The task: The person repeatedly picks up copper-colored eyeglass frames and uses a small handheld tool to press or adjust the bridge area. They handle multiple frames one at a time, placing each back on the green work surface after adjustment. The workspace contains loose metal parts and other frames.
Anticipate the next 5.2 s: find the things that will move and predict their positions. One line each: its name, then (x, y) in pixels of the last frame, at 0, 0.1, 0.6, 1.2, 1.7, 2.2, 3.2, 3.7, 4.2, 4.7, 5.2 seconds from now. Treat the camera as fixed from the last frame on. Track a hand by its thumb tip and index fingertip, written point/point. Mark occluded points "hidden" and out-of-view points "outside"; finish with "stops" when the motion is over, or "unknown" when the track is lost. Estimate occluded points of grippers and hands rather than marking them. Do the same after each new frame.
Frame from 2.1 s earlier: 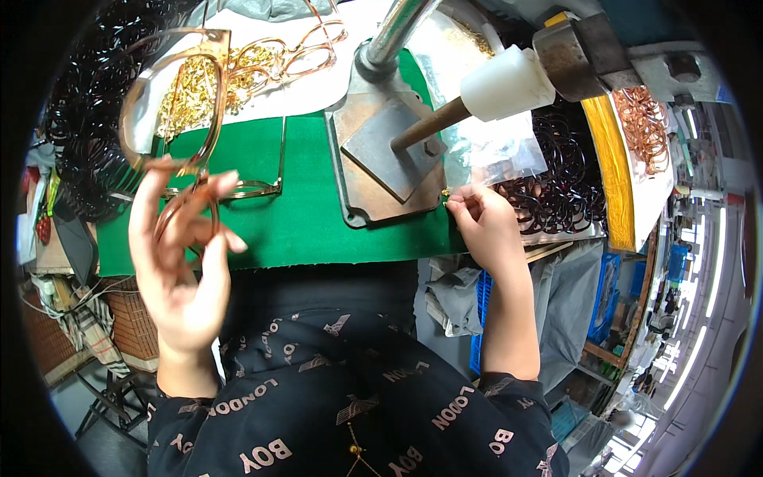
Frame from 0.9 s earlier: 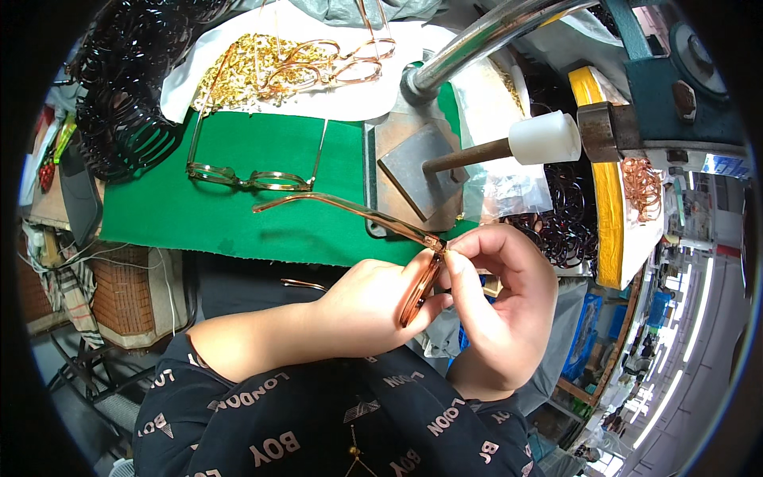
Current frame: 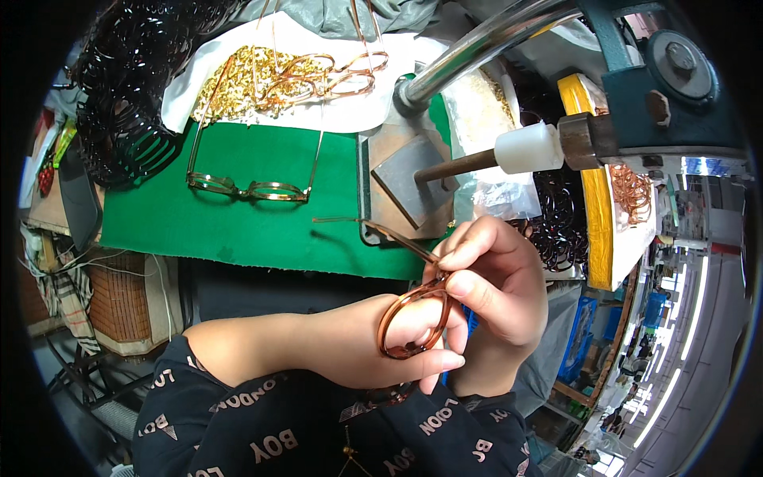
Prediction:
copper eyeglass frame: (411, 340) (420, 339) (432, 324) (476, 236) (515, 225) (506, 221) (303, 168) (264, 117) (281, 144) stops
copper eyeglass frame: (327, 88) (327, 88) (327, 88) (327, 88) (327, 88) (327, 88) (327, 88) (349, 12) (403, 82) (454, 168) (446, 151)
left hand: (452, 367)/(449, 354) (464, 368)/(460, 358) (501, 357)/(488, 349) (562, 242)/(545, 258) (590, 221)/(572, 256) (579, 211)/(575, 246) (282, 189)/(264, 154) outside unknown
right hand: (447, 280)/(450, 261) (460, 279)/(464, 259) (502, 250)/(499, 228) (588, 248)/(568, 221) (738, 299)/(747, 246) unknown

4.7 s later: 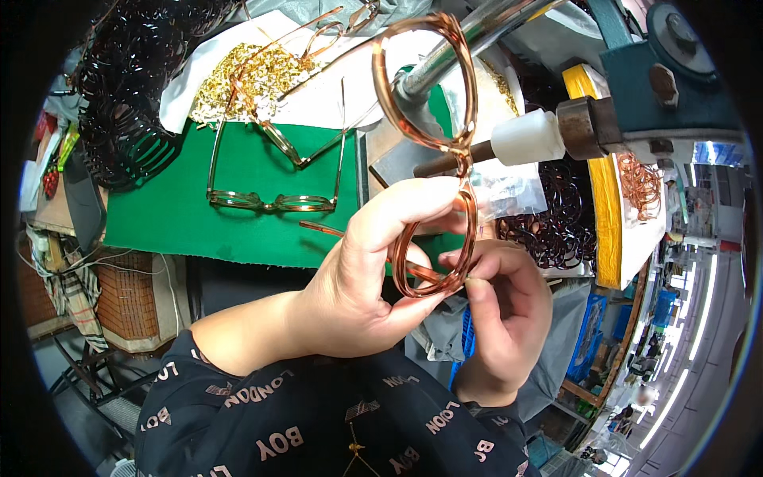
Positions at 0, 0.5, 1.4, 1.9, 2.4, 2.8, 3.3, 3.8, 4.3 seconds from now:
copper eyeglass frame: (453, 161) (443, 143) (490, 57) (474, 68) (338, 166) (378, 336) (429, 302) (421, 326) (425, 334)
left hand: (445, 286)/(449, 167) (454, 277)/(431, 139) (548, 180)/(489, 47) (553, 173)/(473, 18) (426, 316)/(391, 112) (425, 431)/(438, 407) (445, 312)/(450, 295) (458, 339)/(458, 337) (458, 360)/(466, 340)

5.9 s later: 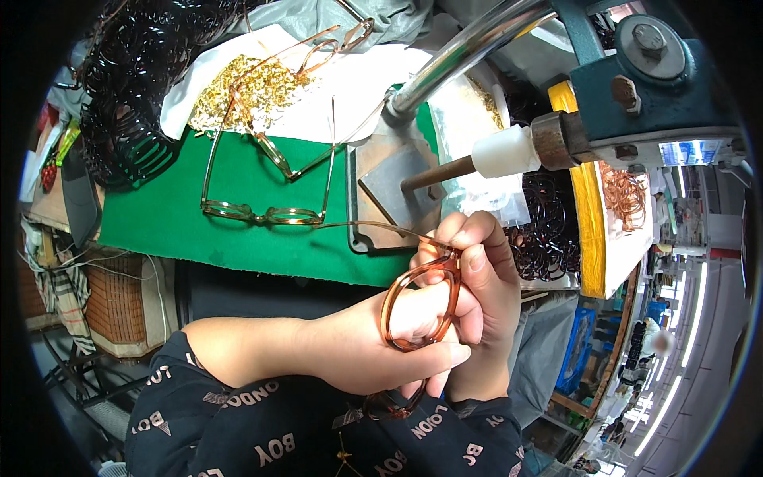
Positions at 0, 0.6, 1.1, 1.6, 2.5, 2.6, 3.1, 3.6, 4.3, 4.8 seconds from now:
copper eyeglass frame: (272, 154) (272, 154) (272, 154) (272, 154) (272, 154) (272, 154) (242, 150) (250, 159) stops
copper eyeglass frame: (420, 336) (475, 232) (506, 225) (501, 223) (247, 197) (237, 192) (235, 192) (247, 198) stops
copper eyeglass frame: (339, 47) (339, 47) (339, 47) (339, 47) (339, 47) (339, 47) (339, 47) (355, 14) (221, 88) (275, 134)
copper eyeglass frame: (261, 216) (261, 216) (261, 216) (261, 216) (261, 216) (261, 216) (238, 207) (249, 213) stops
left hand: (461, 357)/(465, 339) (536, 239)/(527, 252) (557, 223)/(553, 255) (544, 250)/(525, 276) (237, 196)/(249, 163) (221, 110)/(251, 71) (213, 116)/(234, 100) (331, 19)/(322, 17) (184, 217)/(193, 70) (297, 266)/(229, 97)
right hand: (463, 254)/(459, 243) (576, 255)/(550, 239) unknown

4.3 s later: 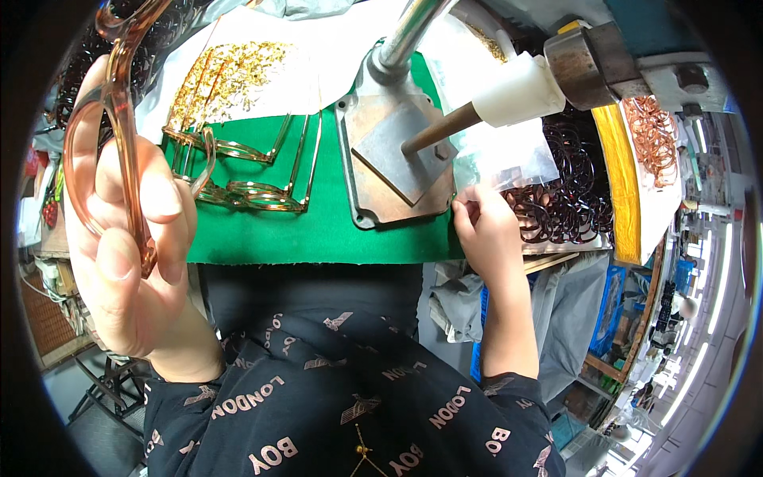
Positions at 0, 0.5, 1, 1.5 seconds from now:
copper eyeglass frame: (117, 107) (181, 134) (436, 118) (426, 92)
left hand: (112, 253)/(123, 89) (246, 278)/(158, 103) (429, 270)/(407, 141) (452, 258)/(387, 99)
right hand: (457, 206)/(464, 206) (463, 218)/(466, 218) (453, 273)/(466, 259) (475, 249)/(491, 235)

